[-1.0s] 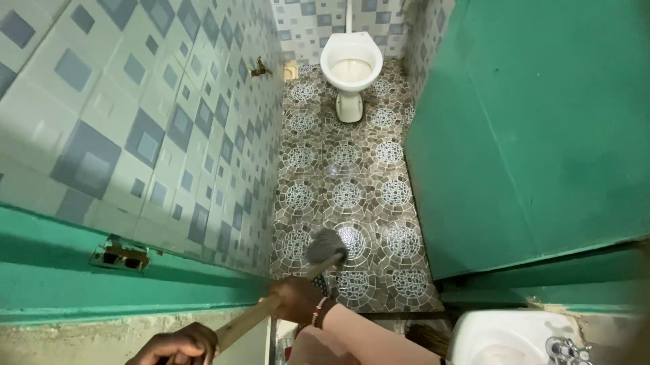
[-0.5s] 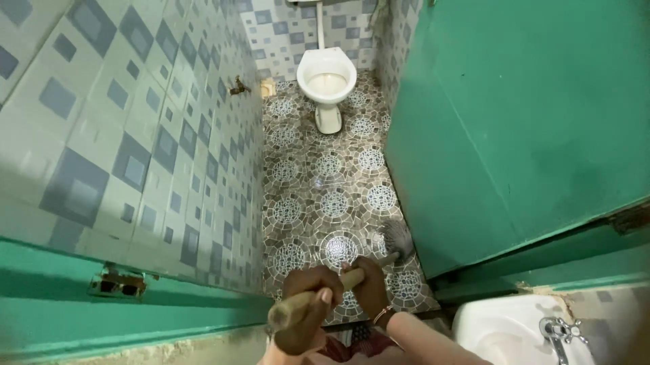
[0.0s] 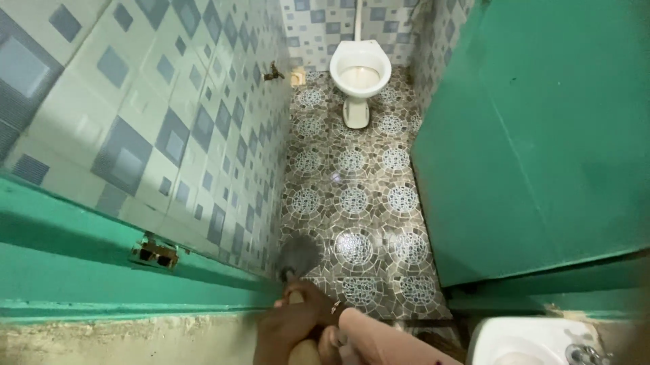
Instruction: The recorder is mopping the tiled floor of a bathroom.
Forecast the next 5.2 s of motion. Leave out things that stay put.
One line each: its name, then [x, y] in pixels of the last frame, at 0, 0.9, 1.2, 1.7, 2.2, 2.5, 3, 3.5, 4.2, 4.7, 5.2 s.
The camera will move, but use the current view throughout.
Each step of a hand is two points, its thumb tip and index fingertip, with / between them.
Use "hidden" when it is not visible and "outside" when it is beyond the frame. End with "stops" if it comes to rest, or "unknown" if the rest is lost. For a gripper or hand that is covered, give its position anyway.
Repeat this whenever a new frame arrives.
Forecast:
wooden-handled mop with gray head: [295, 292] [356, 295] [319, 311] [278, 335] [378, 298] [335, 314] [303, 301] [320, 295] [353, 225] [288, 255] [357, 258]
left hand: [319, 330]/[317, 321] [320, 293]/[331, 300] [305, 324]/[310, 332] [174, 335]/[189, 327] [325, 267]/[334, 276] [292, 322]/[304, 314] unknown
right hand: [283, 306]/[288, 298] [354, 300]/[359, 296] [314, 317]/[314, 312] [288, 347]/[289, 331] [385, 307]/[386, 297] [335, 324]/[332, 299] [293, 329]/[289, 320] [327, 286]/[325, 280] [348, 213]/[340, 214] [276, 266]/[286, 258] [348, 263]/[354, 259]

